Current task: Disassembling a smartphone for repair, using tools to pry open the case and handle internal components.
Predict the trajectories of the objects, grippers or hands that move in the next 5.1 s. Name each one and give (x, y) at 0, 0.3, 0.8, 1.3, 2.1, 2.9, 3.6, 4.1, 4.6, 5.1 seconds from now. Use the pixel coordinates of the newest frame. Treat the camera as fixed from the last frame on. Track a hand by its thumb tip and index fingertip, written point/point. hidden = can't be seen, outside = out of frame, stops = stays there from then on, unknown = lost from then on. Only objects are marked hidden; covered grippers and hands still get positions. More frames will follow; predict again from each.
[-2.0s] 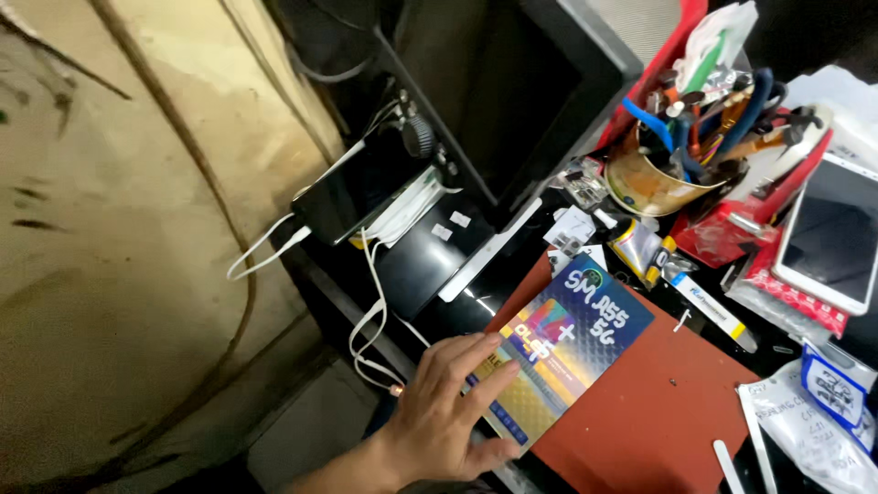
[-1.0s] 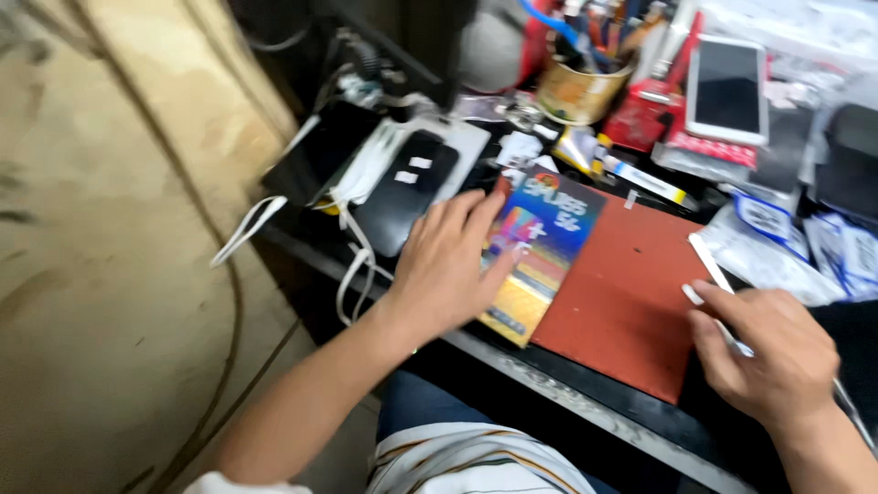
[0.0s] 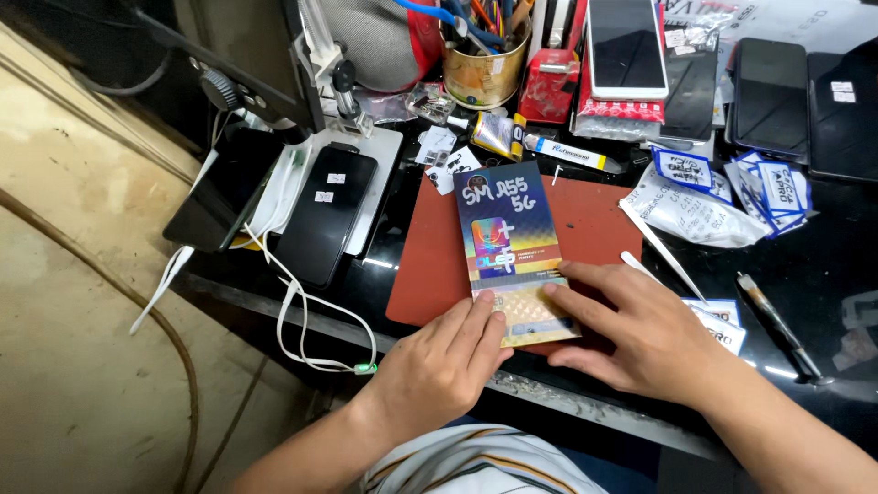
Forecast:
colorful OLED screen box: (513, 252) (529, 249) (524, 264) (518, 250) (517, 253) (540, 258) stops
black foam sheet: hidden hidden (521, 255) (521, 255) (519, 255) (624, 343) (670, 215) (672, 212) (665, 214) (587, 253)
left hand: (512, 349)/(498, 317) (526, 344)/(509, 312) (487, 204)/(473, 164) (470, 147)/(460, 139) (504, 208)/(487, 189) (537, 370)/(540, 317) (490, 212)/(494, 191) (491, 192)/(493, 187) (501, 177)/(500, 187) (505, 187)/(517, 172)
right hand: (556, 361)/(553, 290) (562, 344)/(581, 255) (569, 336)/(590, 254) (557, 339)/(552, 292) (556, 319)/(552, 302) (635, 333)/(603, 313) (666, 264)/(674, 247) (664, 267)/(672, 250) (663, 263)/(667, 247) (607, 286)/(595, 270)

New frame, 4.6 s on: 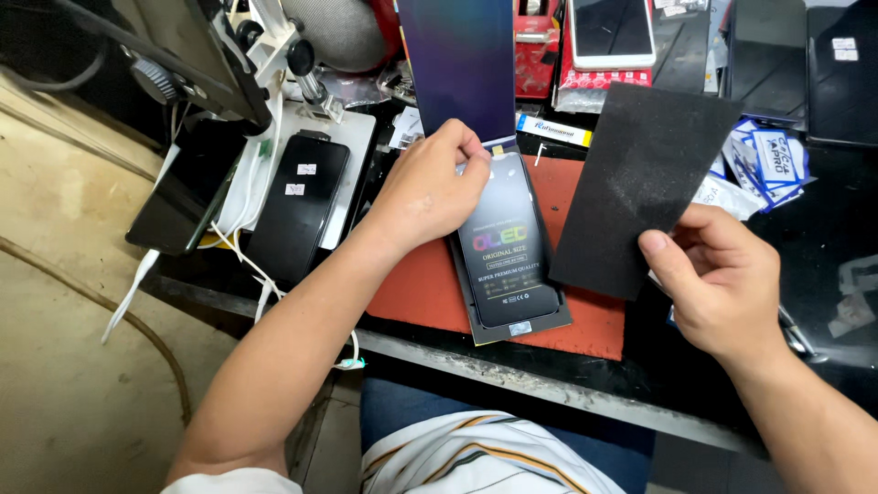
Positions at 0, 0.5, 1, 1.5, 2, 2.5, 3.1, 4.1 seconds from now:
black foam sheet: (642, 189) (557, 234) (735, 92) (715, 70) stops
replacement screen with gray frame: (503, 240) (483, 237) (477, 211) (485, 192) (614, 186) (617, 178) (600, 181) (588, 174)
left hand: (476, 155)/(477, 165) (478, 165)/(492, 148) (433, 147)/(447, 119) (440, 123)/(458, 87) (537, 125)/(544, 61) (575, 236)/(603, 165) (562, 228)/(574, 161) (539, 211)/(560, 124)
right hand: (649, 239)/(654, 222) (590, 265)/(579, 249) (750, 116)/(766, 89) (694, 114)/(680, 75) (649, 229)/(577, 205) (576, 237)/(698, 146) (548, 269)/(669, 177) (534, 304)/(660, 196)

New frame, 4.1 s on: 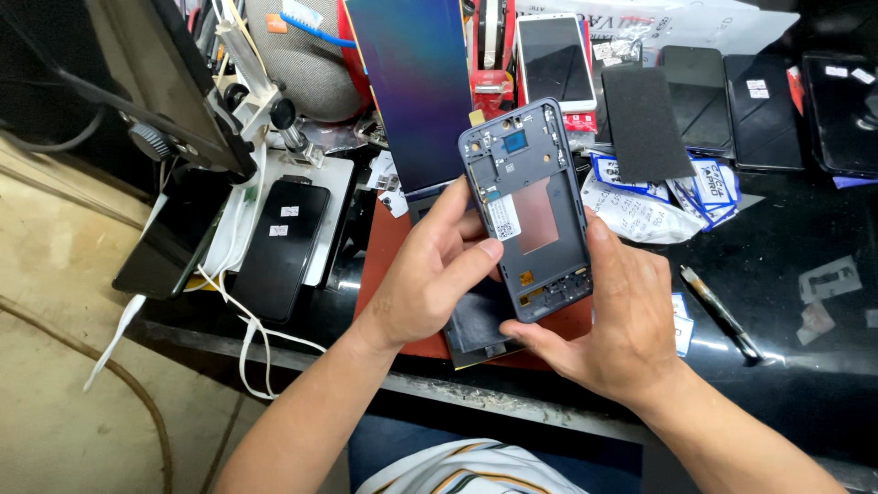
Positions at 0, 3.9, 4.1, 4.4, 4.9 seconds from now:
black foam sheet: (646, 123) (646, 123) (646, 123) (642, 117) (636, 107)
replacement screen with gray frame: (530, 210) (480, 195) (456, 191) (527, 274) (470, 271)
left hand: (499, 242)/(513, 167) (448, 217)/(477, 162) (416, 208)/(463, 160) (472, 288)/(534, 231) (398, 304)/(449, 260)

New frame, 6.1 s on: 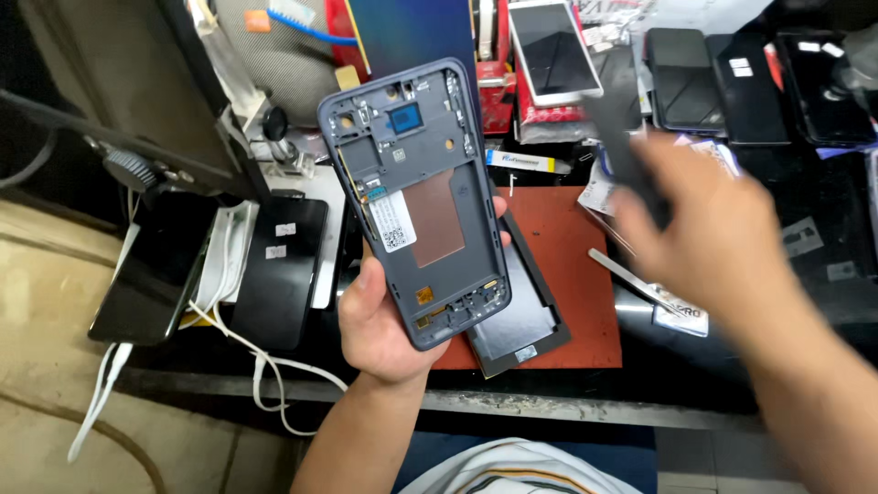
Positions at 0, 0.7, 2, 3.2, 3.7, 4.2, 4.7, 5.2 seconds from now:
colorful OLED screen box: (505, 295) (505, 295) (505, 269) (754, 90) stops
black foam sheet: (624, 158) (496, 299) hidden hidden hidden hidden hidden hidden
replacement screen with gray frame: (416, 206) (386, 208) (425, 192) (562, 214) (521, 219) (518, 213) (528, 212) (534, 220)
opened lavender smartphone: outside outside outside outside outside outside (715, 172) (559, 213)
left hand: (370, 262)/(441, 181) (357, 259)/(401, 178) (371, 250)/(416, 164) (497, 215)/(524, 187) (483, 214)/(485, 179) (476, 211)/(480, 176) (498, 215)/(491, 164) (548, 240)/(507, 159)
right hand: (622, 201)/(635, 137) (491, 97)/(477, 21) (515, 374)/(526, 274) (856, 210)/outside unknown

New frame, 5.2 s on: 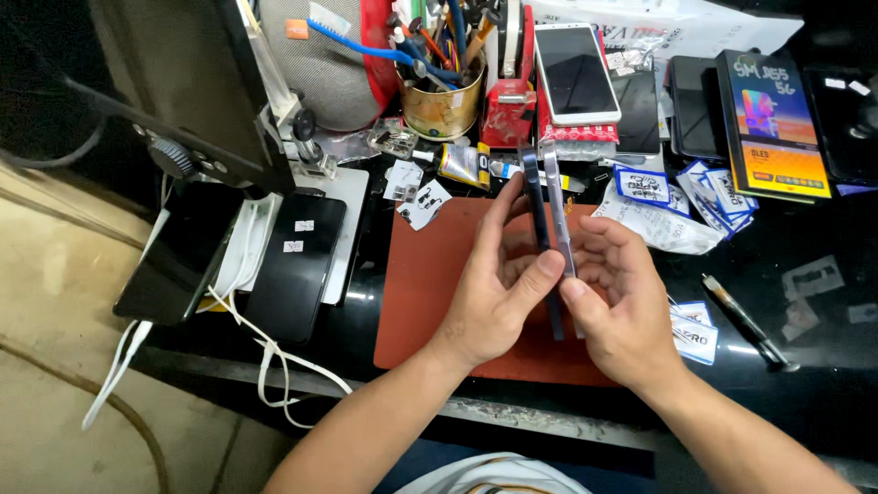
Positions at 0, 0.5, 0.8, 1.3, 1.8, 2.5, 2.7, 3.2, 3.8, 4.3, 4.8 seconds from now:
replacement screen with gray frame: (540, 240) (546, 242) (529, 238) (508, 254) (487, 259) (496, 241) (499, 235) stops
opened lavender smartphone: (562, 236) (561, 237) (574, 236) (662, 211) (736, 203) (570, 227) (543, 215) (557, 245) (567, 253) (586, 252) (579, 250)
black precision screwdriver: (746, 322) (746, 322) (746, 322) (746, 322) (746, 322) (743, 314) (742, 312) (662, 249) (631, 254) (632, 263) (632, 261)
left hand: (555, 260)/(521, 179) (560, 262)/(525, 183) (530, 243)/(513, 183) (508, 233)/(506, 212) (478, 224)/(457, 210) (495, 196)/(559, 187) (470, 180)/(542, 174) (494, 221)/(555, 223) (510, 243)/(564, 255) (535, 249)/(571, 245) (533, 244)/(567, 238)
right hand: (565, 284)/(582, 226) (560, 289)/(577, 229) (571, 282)/(595, 220) (606, 274)/(664, 204) (638, 271)/(717, 201) (686, 287)/(700, 259) (749, 336)/(751, 310) (647, 246)/(644, 232) (623, 255)/(618, 244) (627, 265)/(622, 240) (624, 265)/(627, 228)

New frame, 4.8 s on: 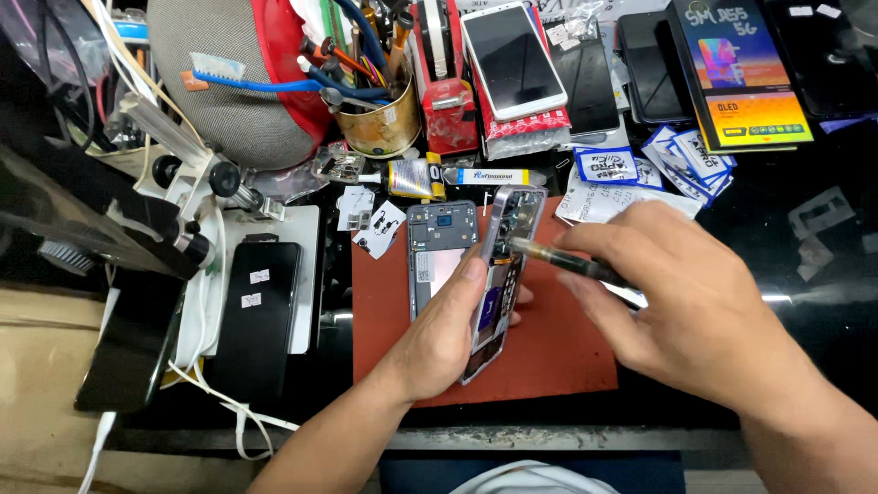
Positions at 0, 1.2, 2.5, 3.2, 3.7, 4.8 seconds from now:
opened lavender smartphone: (499, 281) (495, 281) (495, 280) (498, 280) (497, 281) (462, 240)
black precision screwdriver: (579, 266) (580, 266) (583, 268) (579, 266) (585, 271) outside
left hand: (474, 264)/(521, 243) (466, 258)/(522, 265) (460, 259)/(520, 266) (471, 262)/(519, 241) (462, 260)/(523, 269) (410, 224)/(476, 191)
right hand: (574, 270)/(569, 231) (563, 279)/(566, 230) (568, 272)/(562, 250) (554, 286)/(563, 238) (572, 270)/(565, 254) outside

